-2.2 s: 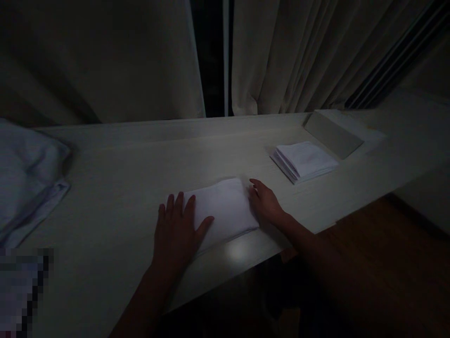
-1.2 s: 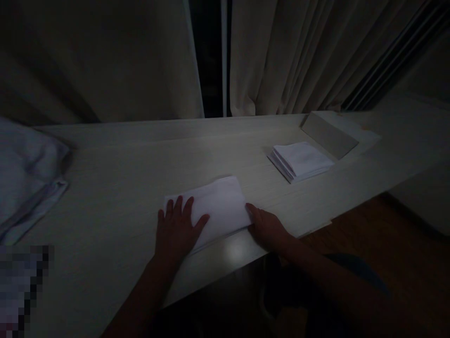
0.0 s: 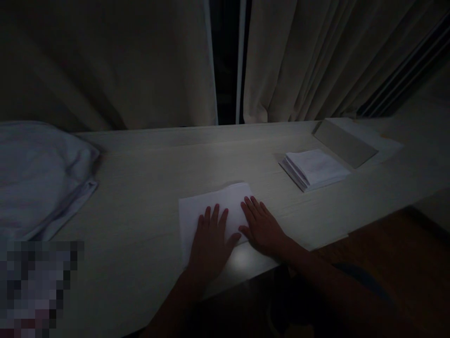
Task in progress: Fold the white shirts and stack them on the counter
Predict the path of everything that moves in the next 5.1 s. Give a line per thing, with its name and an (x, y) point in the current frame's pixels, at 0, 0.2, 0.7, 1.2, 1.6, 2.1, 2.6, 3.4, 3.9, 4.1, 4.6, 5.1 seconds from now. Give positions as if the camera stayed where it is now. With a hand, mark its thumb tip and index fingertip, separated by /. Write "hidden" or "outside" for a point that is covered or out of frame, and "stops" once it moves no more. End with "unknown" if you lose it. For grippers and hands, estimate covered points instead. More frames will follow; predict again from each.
folded white shirt: (217, 218) (217, 218) (217, 218) (217, 218) (217, 218) (217, 218) (221, 220) (222, 214) (219, 214) (221, 215) (226, 215) (228, 218)
left hand: (236, 234)/(227, 211) (220, 224)/(204, 205) (222, 225)/(202, 206) (221, 225)/(197, 208) (220, 223)/(200, 205) (199, 212)/(190, 204) (183, 223)/(174, 245) (188, 248)/(184, 243) (186, 249)/(180, 254) (187, 250)/(181, 255) (198, 238)/(188, 253) (200, 247)/(193, 261)
right hand: (241, 229)/(242, 205) (241, 226)/(242, 204) (227, 203)/(233, 188) (225, 203)/(231, 187) (227, 204)/(236, 187) (242, 193)/(245, 184) (254, 198)/(258, 190) (263, 230)/(253, 206) (264, 232)/(250, 217) (265, 231)/(250, 217) (268, 229)/(266, 206) (272, 227)/(266, 211)

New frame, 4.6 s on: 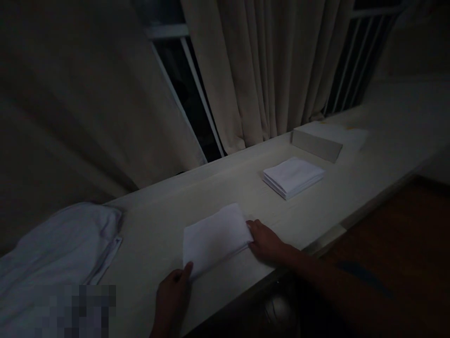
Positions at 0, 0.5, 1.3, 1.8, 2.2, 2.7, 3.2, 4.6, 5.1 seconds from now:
folded white shirt: (217, 239) (217, 242) (224, 269) (220, 261) (222, 261) (221, 269) stops
left hand: (193, 264)/(190, 279) (196, 271)/(194, 285) (195, 287)/(190, 272) (209, 274)/(202, 257) (210, 273)/(203, 255) (211, 271)/(198, 255) (211, 274)/(195, 258) (210, 247)/(194, 236) (191, 274)/(181, 263)
right hand: (252, 244)/(247, 223) (256, 241)/(249, 228) (277, 252)/(273, 241) (257, 266)/(255, 250) (257, 260)/(256, 241) (262, 260)/(249, 246) (215, 250)/(224, 225) (215, 229)/(221, 212) (220, 246)/(226, 227)

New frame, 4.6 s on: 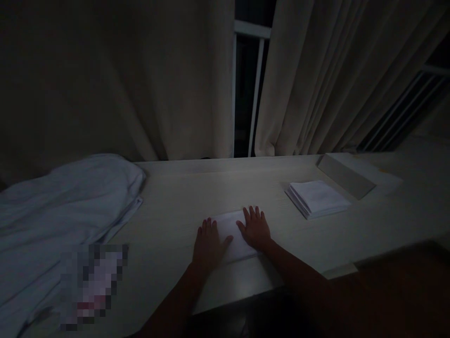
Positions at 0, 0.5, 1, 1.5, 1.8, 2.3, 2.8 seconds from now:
left hand: (230, 237)/(215, 222) (214, 256)/(201, 243) (222, 269)/(222, 250) (220, 270)/(212, 250) (224, 276)/(211, 253) (224, 277)/(210, 255) (219, 295)/(205, 273)
right hand: (239, 222)/(245, 208) (245, 240)/(250, 224) (227, 276)/(227, 252) (244, 267)/(246, 243) (259, 248)/(264, 229) (250, 247)/(258, 228) (262, 253)/(267, 235)

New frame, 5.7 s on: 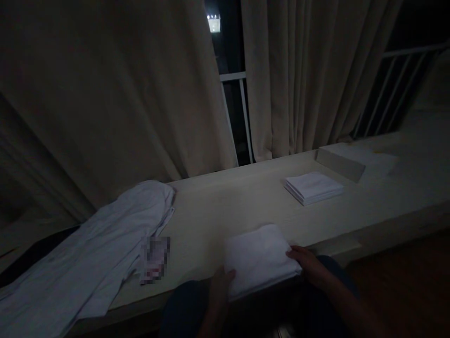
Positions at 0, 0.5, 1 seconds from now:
folded white shirt: (261, 260) (291, 202) (312, 173)
left hand: (237, 268)/(232, 263) (276, 206)/(268, 202) (302, 175)/(298, 175)
right hand: (288, 253)/(285, 253) (321, 197)/(318, 195) unknown

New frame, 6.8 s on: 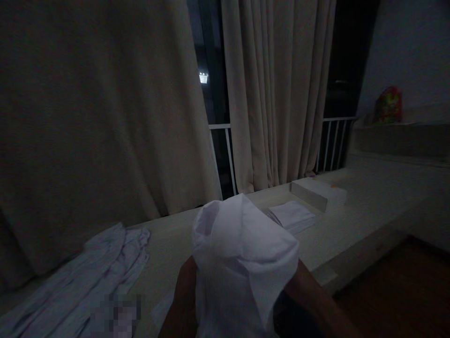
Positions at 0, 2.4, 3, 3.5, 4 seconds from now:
white long-sleeved collared shirt: (239, 268) (230, 266) (237, 289) stops
left hand: (207, 252)/(212, 251) (139, 241)/(134, 242) (211, 256)/(210, 251) (218, 263)/(213, 255) (220, 258)/(211, 249)
right hand: (279, 252)/(268, 247) (269, 189)/(269, 187) (246, 243)/(241, 237) (234, 254)/(232, 248) (226, 250)/(229, 239)

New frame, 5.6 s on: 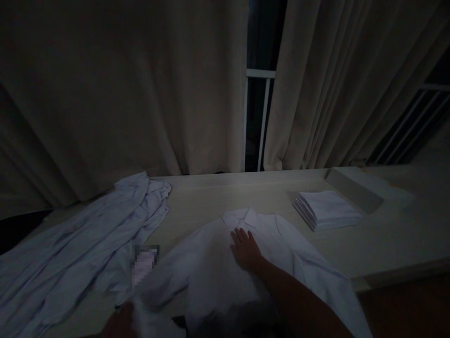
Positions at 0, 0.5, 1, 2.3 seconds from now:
white long-sleeved collared shirt: hidden (234, 263) (238, 258) (243, 251)
right hand: (233, 245)/(232, 233) (253, 227)/(250, 221) (272, 214)/(273, 214) (243, 222)/(244, 212)

